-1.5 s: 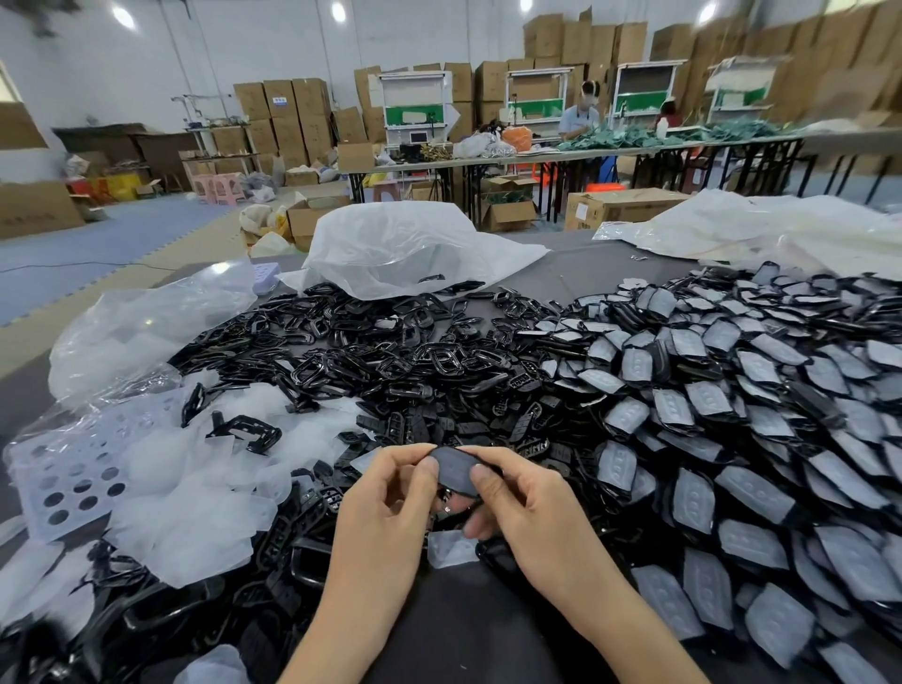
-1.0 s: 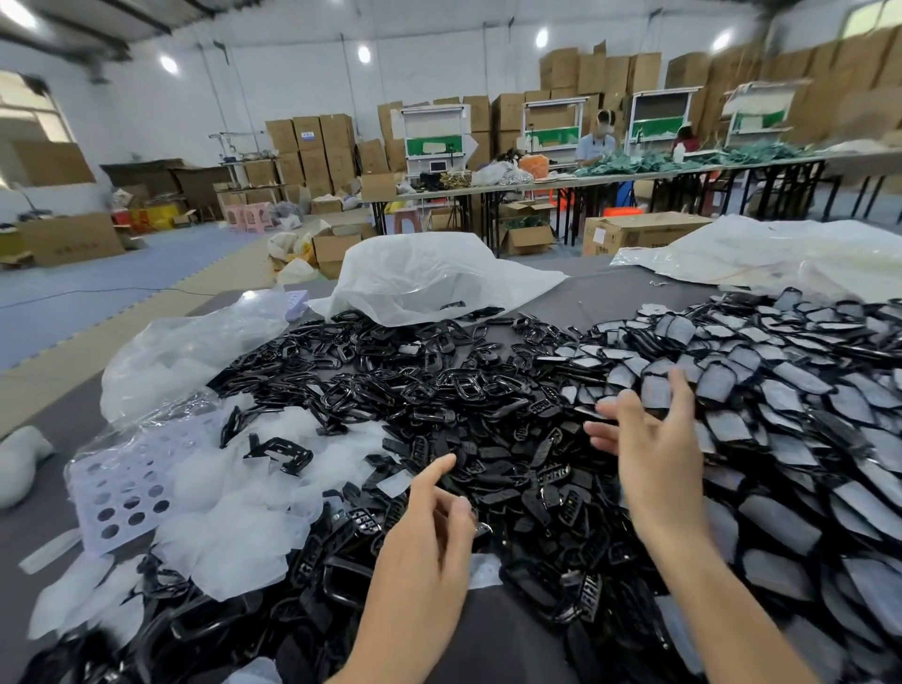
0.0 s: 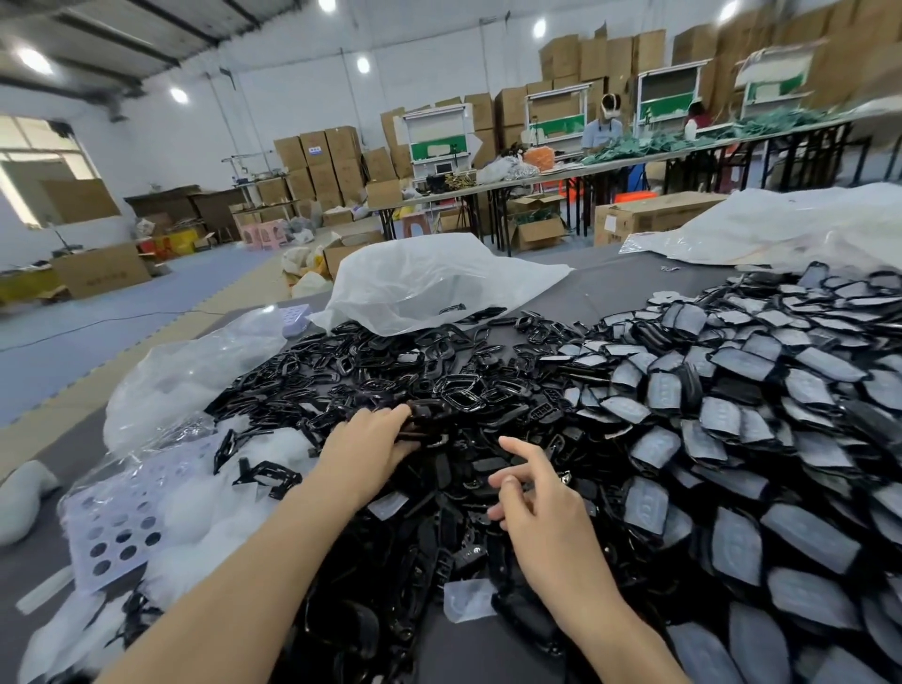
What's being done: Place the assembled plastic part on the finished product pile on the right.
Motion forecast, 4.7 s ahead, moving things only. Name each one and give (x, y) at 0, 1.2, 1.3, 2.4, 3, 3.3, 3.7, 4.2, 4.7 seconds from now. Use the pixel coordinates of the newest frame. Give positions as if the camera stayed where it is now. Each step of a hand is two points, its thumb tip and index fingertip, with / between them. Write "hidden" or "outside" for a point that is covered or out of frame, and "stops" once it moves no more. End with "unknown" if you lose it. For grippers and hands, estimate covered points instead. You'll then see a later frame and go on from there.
black plastic frame: hidden (454, 493) (456, 494) (506, 478) (469, 488) (459, 497) (441, 502) (485, 483) (488, 476)
black plastic button insert: hidden hidden hidden hidden (433, 496) (448, 504) (444, 503) (479, 482) (483, 476)
left hand: (420, 440)/(410, 421) (456, 509)/(425, 495) (450, 506)/(428, 491) (357, 512)/(364, 512) (437, 500)/(446, 480) (437, 500)/(448, 490) (430, 497)/(432, 475) (317, 497)/(318, 473) (321, 487)/(330, 481)
right hand: (506, 475)/(492, 437) (476, 481)/(469, 485) (474, 485)/(471, 488) (502, 471)/(497, 462) (490, 478)/(479, 465) (478, 485)/(465, 472) (465, 493)/(454, 479) (489, 480)/(491, 470) (492, 475)/(499, 464)

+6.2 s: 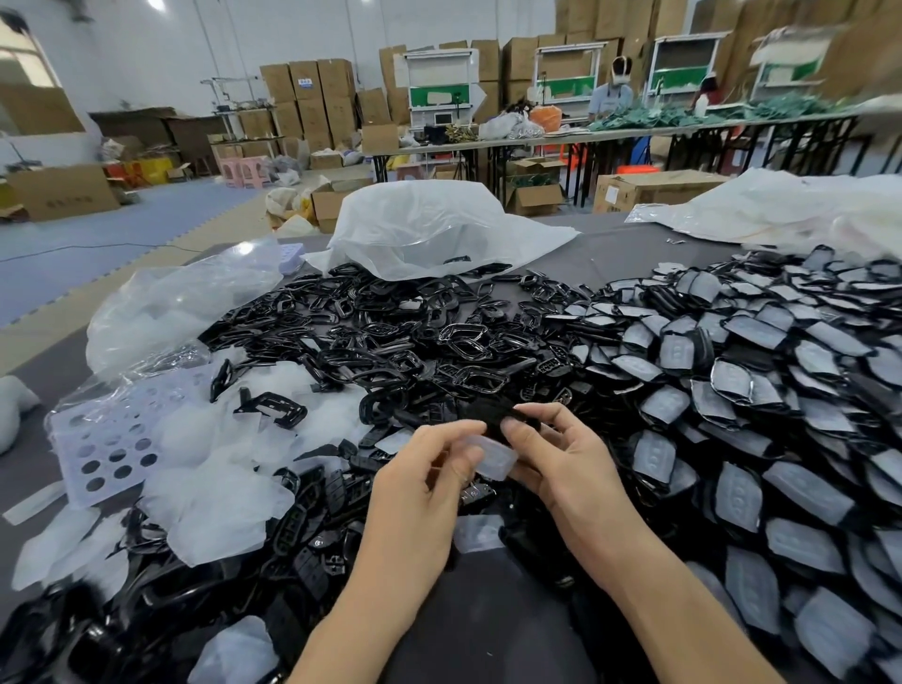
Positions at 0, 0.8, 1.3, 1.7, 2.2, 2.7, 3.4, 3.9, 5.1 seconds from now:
black plastic frame: (500, 417) (468, 436) (483, 435) (487, 434) (487, 439) (498, 459) (527, 454) (494, 466) hidden
translucent silicone cover: (486, 456) (465, 438) (478, 438) (482, 437) (481, 440) (495, 463) (527, 457) (494, 471) hidden
left hand: (474, 447)/(489, 430) (449, 433)/(449, 419) (467, 444)/(465, 436) (465, 444)/(471, 433) (462, 446)/(473, 433) (471, 455)/(496, 433) (521, 521)/(559, 490) (470, 444)/(485, 441) (391, 503)/(403, 455)
right hand: (502, 425)/(507, 413) (473, 436)/(474, 420) (490, 431)/(481, 421) (495, 424)/(478, 419) (493, 428)/(481, 423) (477, 448)/(484, 442) (507, 431)/(539, 442) (476, 438)/(485, 448) (468, 434)/(482, 371)

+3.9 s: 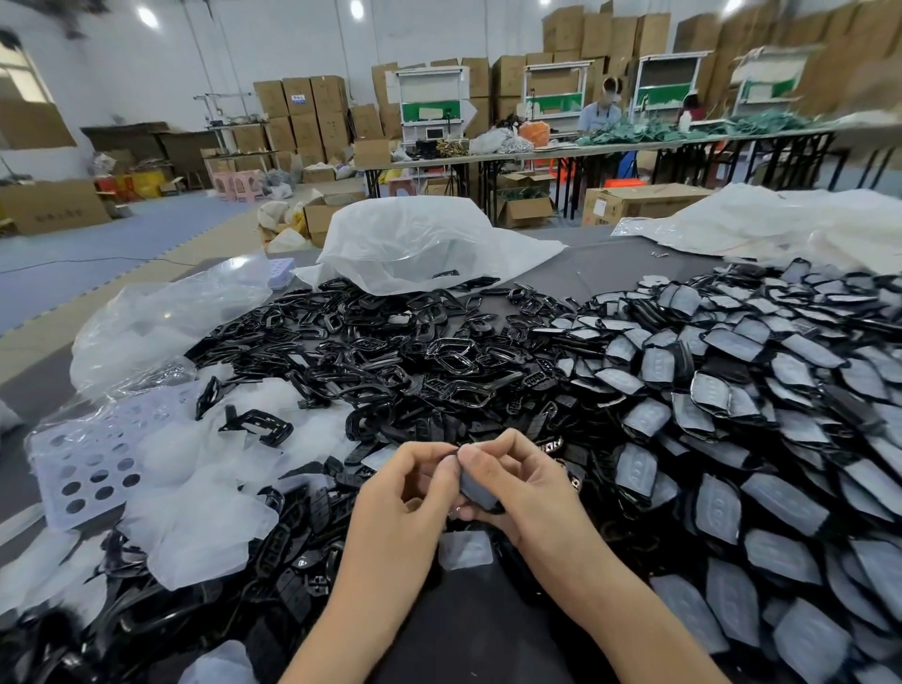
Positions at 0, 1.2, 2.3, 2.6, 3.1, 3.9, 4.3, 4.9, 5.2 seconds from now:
black plastic frame: hidden hidden (534, 439) (521, 436) (504, 444) (479, 440) (459, 447) (436, 463) (425, 471)
black plastic button insert: hidden hidden (350, 454) (359, 460) (359, 448) (391, 454) (417, 453) (432, 463) (429, 471)
left hand: (453, 460)/(467, 457) (376, 520)/(388, 471) (388, 437)/(366, 433) (376, 430)/(391, 453) (357, 455)/(366, 416) (384, 447)/(396, 445) (397, 456)/(406, 437) (412, 463)/(417, 445) (414, 469)/(412, 440)
right hand: (458, 454)/(467, 464) (453, 449)/(466, 386) (520, 417)/(509, 396) (507, 432)/(505, 400) (490, 448)/(490, 422) (504, 432)/(480, 420) (482, 435)/(460, 422) (450, 455)/(425, 434) (449, 457)/(424, 441)

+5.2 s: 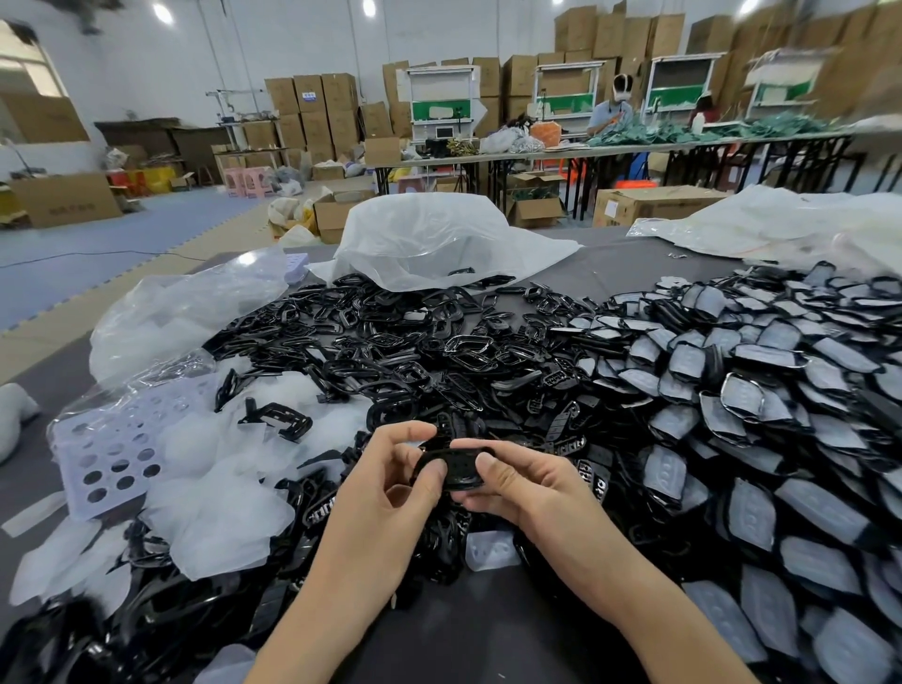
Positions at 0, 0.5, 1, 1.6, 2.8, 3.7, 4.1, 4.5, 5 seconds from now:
black plastic frame: (452, 467) (511, 436) (494, 448) (469, 451) (478, 439) (466, 462) (472, 470) (475, 465) (481, 459)
black plastic button insert: (457, 467) (506, 435) (488, 446) (462, 450) (475, 436) hidden hidden hidden hidden
translucent silicone cover: hidden hidden hidden (447, 479) (472, 481) (463, 462) (469, 470) (471, 467) (474, 461)
left hand: (440, 465)/(440, 436) (424, 461)/(423, 455) (312, 456)/(303, 461) (454, 466)/(471, 462) (456, 464)/(464, 458) (444, 459)/(453, 449) (452, 468)/(470, 449) (452, 471)/(458, 456) (450, 466)/(467, 452)
right hand: (477, 454)/(451, 437) (512, 433)/(511, 417) (495, 448)/(490, 435) (478, 444)/(467, 429) (480, 458)/(486, 449) (468, 455)/(463, 442) (472, 458)/(475, 465) (464, 469)/(469, 456) (475, 458)/(473, 441)

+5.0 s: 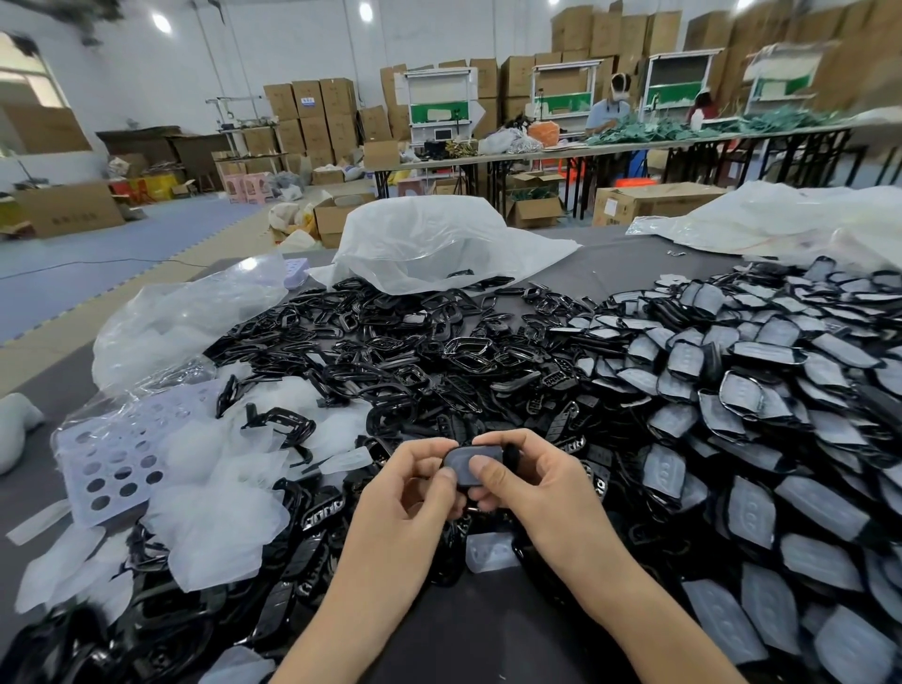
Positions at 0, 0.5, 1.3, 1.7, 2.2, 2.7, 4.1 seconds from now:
black plastic frame: (479, 463) (477, 458) (493, 492) (514, 474) (512, 469) (477, 488) hidden
translucent silicone cover: (472, 464) (471, 461) (490, 494) (511, 474) (509, 469) (477, 491) hidden
left hand: (448, 470)/(465, 456) (449, 467)/(459, 457) (458, 482)/(491, 453) (502, 538)/(543, 501) (496, 538)/(534, 496) (466, 481)/(475, 466) (394, 397)/(392, 359)
right hand: (473, 462)/(470, 445) (484, 444)/(462, 440) (469, 478)/(481, 477) (499, 455)/(531, 471) (498, 449)/(520, 461) (463, 462)/(465, 477) (489, 449)/(479, 409)

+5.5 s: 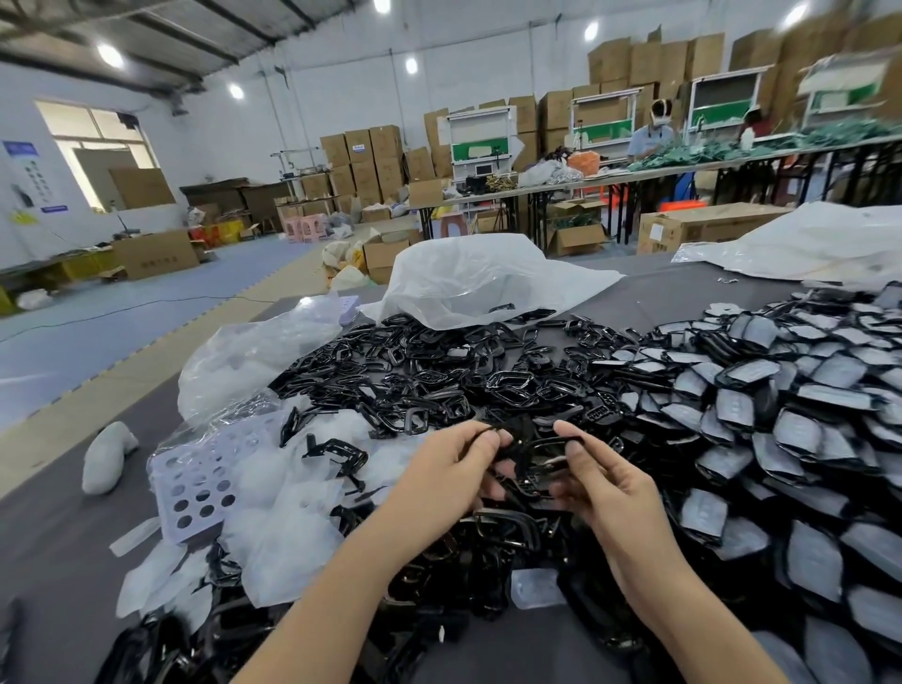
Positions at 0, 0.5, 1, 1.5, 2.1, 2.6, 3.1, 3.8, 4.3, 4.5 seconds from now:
black plastic frame: (547, 454) (587, 456) (571, 460) (560, 462) (541, 460) (521, 485) (527, 492) (504, 491) (525, 502) (534, 495)
black plastic button insert: hidden hidden hidden hidden (433, 501) (508, 483) (504, 499) (509, 492) (525, 501) (530, 494)
left hand: (495, 434)/(512, 442) (405, 491)/(416, 483) (409, 527)/(414, 483) (421, 578)/(423, 521) (430, 496)/(441, 490) (501, 480)/(508, 468) (516, 501)/(514, 486) (498, 484)/(497, 458) (497, 494)/(514, 481) (436, 466)/(443, 445)
right hand: (563, 446)/(549, 425) (589, 447)/(584, 419) (561, 468)/(558, 435) (556, 472)/(550, 442) (557, 467)/(544, 437) (534, 471)/(513, 458) (540, 467)/(518, 466) (530, 475)/(509, 470) (504, 501)/(516, 488) (526, 491)/(535, 484)

